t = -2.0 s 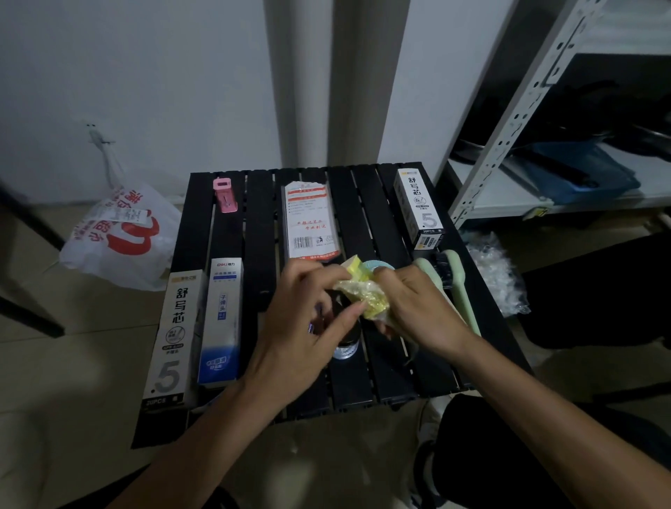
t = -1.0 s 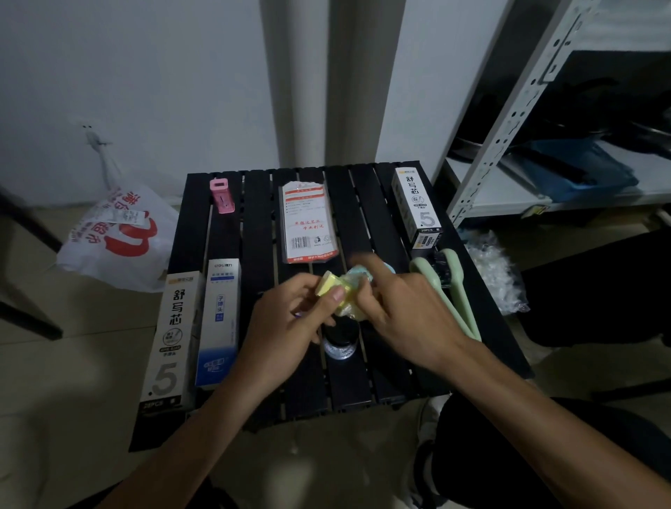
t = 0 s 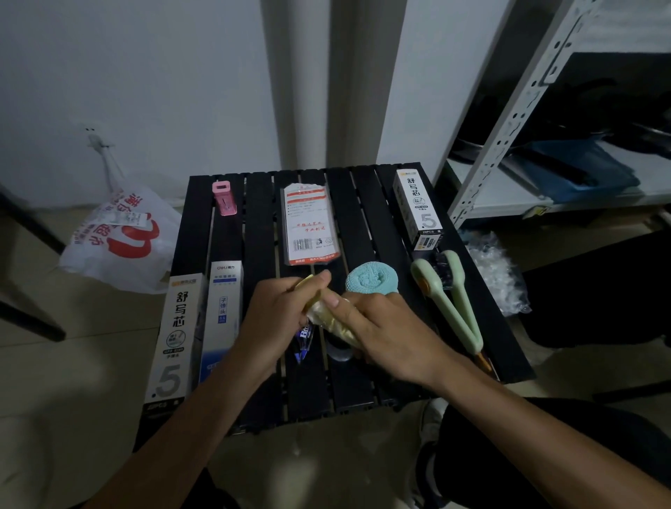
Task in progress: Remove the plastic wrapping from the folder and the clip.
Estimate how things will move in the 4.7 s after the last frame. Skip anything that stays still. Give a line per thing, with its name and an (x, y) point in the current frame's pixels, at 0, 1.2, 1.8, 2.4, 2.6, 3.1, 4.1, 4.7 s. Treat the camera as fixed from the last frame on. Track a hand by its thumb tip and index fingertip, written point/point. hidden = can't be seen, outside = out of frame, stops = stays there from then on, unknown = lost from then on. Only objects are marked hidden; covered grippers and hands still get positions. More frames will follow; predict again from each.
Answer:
yellow translucent pencil sharpener: (309, 292) (312, 295) (312, 307) (251, 260) (261, 267) (300, 275) (317, 285) (318, 320)
yellow translucent pencil sharpener: (344, 332) hidden (362, 360) (366, 344) (366, 331) (369, 318) (367, 327) hidden
clear plastic wrapping: (330, 320) (328, 309) (332, 339) (349, 327) (351, 313) (362, 302) (361, 314) (349, 297)
left hand: (325, 272)/(324, 308) (329, 262)/(339, 303) (315, 268)/(306, 322) (241, 224)/(248, 269) (252, 236)/(260, 273) (293, 250)/(311, 271) (320, 265)/(327, 283) (338, 278)/(352, 312)
right hand: (327, 296)/(344, 335) (338, 277)/(339, 285) (314, 312)/(328, 320) (334, 286)/(349, 302) (340, 276)/(353, 290) (350, 261)/(364, 278) (344, 262)/(353, 282) (340, 285)/(345, 296)

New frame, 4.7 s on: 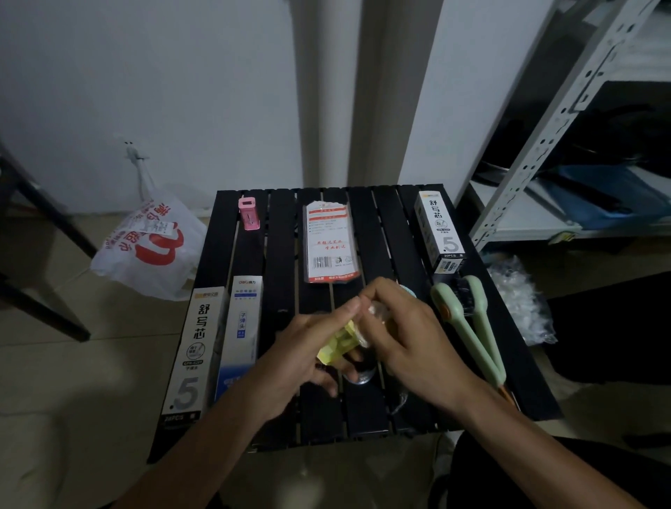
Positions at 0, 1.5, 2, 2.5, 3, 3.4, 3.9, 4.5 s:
yellow translucent pencil sharpener: (338, 344) (244, 230) (245, 231) (254, 233) stops
yellow translucent pencil sharpener: hidden (414, 374) (410, 365) (392, 356) (375, 338) (374, 339) (350, 310) (352, 310)
clear plastic wrapping: (369, 321) (382, 346) (391, 340) (383, 345) (351, 320) (356, 325) (326, 304) (349, 298)
left hand: (359, 302)/(371, 336) (259, 236)/(242, 228) (259, 240)/(232, 215) (359, 331)/(361, 318) (327, 289)/(334, 304) (340, 289)/(347, 308) (360, 309)/(330, 291) (342, 304)/(346, 279)
right hand: (360, 308)/(364, 321) (365, 310)/(398, 338) (367, 291)/(393, 326) (367, 327)/(345, 310) (351, 308)/(337, 314) (347, 304)/(337, 314) (375, 297)/(354, 290) (396, 280)/(393, 314)

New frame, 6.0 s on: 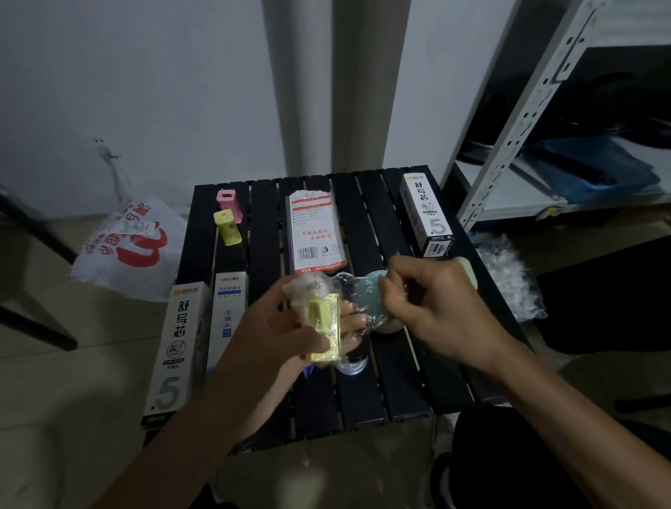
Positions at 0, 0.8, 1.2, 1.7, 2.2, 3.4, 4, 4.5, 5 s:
yellow translucent pencil sharpener: (325, 327) (313, 318) (303, 310) (324, 320) (318, 321) (326, 328) (328, 338) (345, 336) (345, 314)
clear plastic wrapping: (341, 299) (357, 323) (348, 314) (357, 312) (352, 293) (361, 325) (377, 318) (375, 309) (374, 299)
left hand: (334, 352)/(335, 294) (355, 325)/(329, 294) (335, 294)/(332, 293) (339, 317)/(351, 292) (332, 315)/(335, 288) (336, 328)/(352, 308) (332, 346)/(355, 318) (361, 332)/(356, 316) (344, 318)/(345, 294)
right hand: (382, 281)/(403, 301) (337, 302)/(328, 296) (351, 277)/(369, 302) (370, 266)/(383, 283) (373, 246)/(381, 271) (343, 317)/(373, 318) (351, 324)/(401, 317) (354, 313)/(384, 315) (370, 303)/(363, 291)

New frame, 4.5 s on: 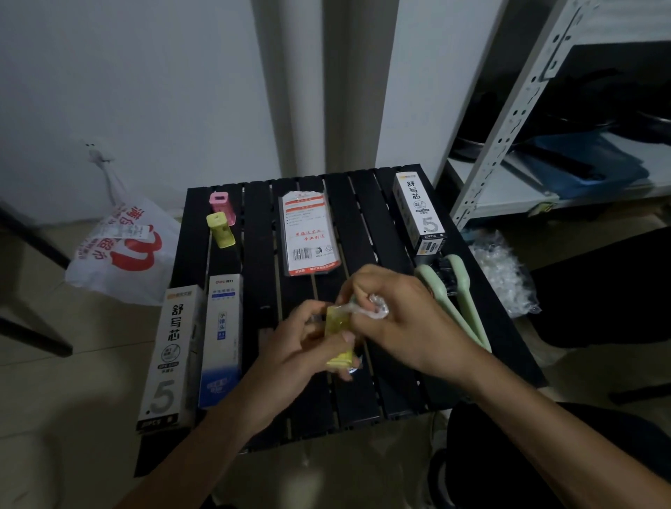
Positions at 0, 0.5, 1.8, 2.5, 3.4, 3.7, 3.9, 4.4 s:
yellow translucent pencil sharpener: (339, 336) (339, 314) (329, 330) (284, 280) (206, 251) (220, 245) stops
clear plastic wrapping: (367, 309) (367, 298) (362, 301) (404, 240) (351, 356) (355, 340) (365, 326) (401, 286)
left hand: (354, 332)/(349, 316) (338, 317)/(338, 294) (346, 334)/(331, 350) (270, 279)/(300, 277) (215, 256)/(200, 243) (223, 258)/(215, 240) (225, 256)/(219, 239) (236, 257)/(239, 225)
right hand: (347, 313)/(376, 315) (363, 303)/(356, 290) (362, 301)/(382, 295) (413, 243)/(385, 232) (345, 353)/(353, 367) (344, 336)/(347, 356) (355, 320)/(343, 344) (393, 284)/(382, 306)

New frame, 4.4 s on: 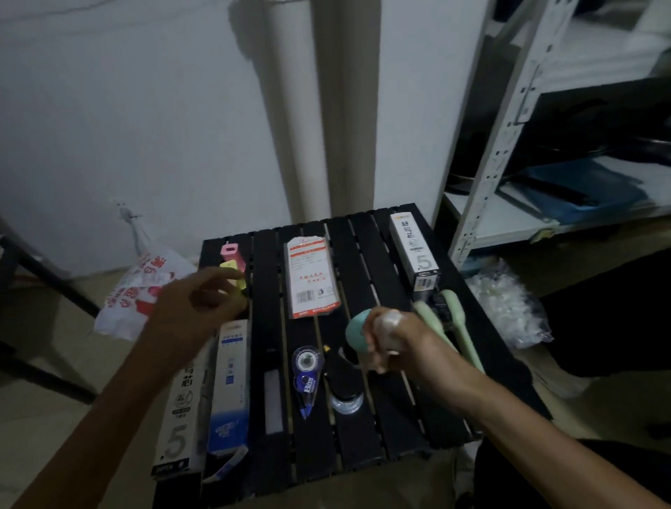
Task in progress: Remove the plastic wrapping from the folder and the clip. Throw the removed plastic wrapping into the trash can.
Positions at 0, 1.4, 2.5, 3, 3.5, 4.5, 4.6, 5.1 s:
clear plastic wrapping: (387, 329) (575, 276) hidden hidden hidden hidden hidden hidden
clear plastic scrap: hidden hidden hidden outside (326, 498) outside (386, 487) (509, 468)
left hand: (242, 306)/(243, 278) (573, 286)/(560, 264) (565, 436)/(590, 448) outside outside outside (403, 507)/outside (486, 464)/(516, 473)
right hand: (377, 328)/(372, 347) (566, 279)/(575, 286) (530, 292)/(528, 284) outside outside outside outside (518, 456)/(519, 456)

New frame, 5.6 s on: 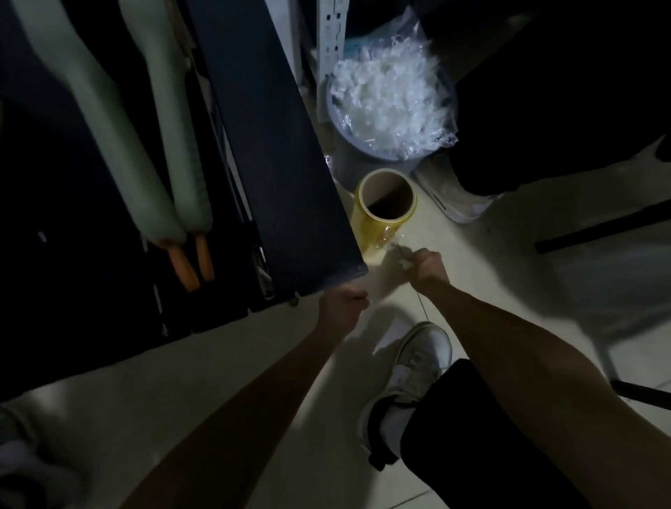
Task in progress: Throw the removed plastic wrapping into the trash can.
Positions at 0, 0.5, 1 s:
crumpled plastic wad: (404, 256) (385, 302) (400, 106)
left hand: (364, 306)/(367, 304) (383, 315)/(382, 308) (355, 293)/(366, 273)
right hand: (408, 270)/(412, 266) (386, 300)/(381, 301) (383, 115)/(384, 103)

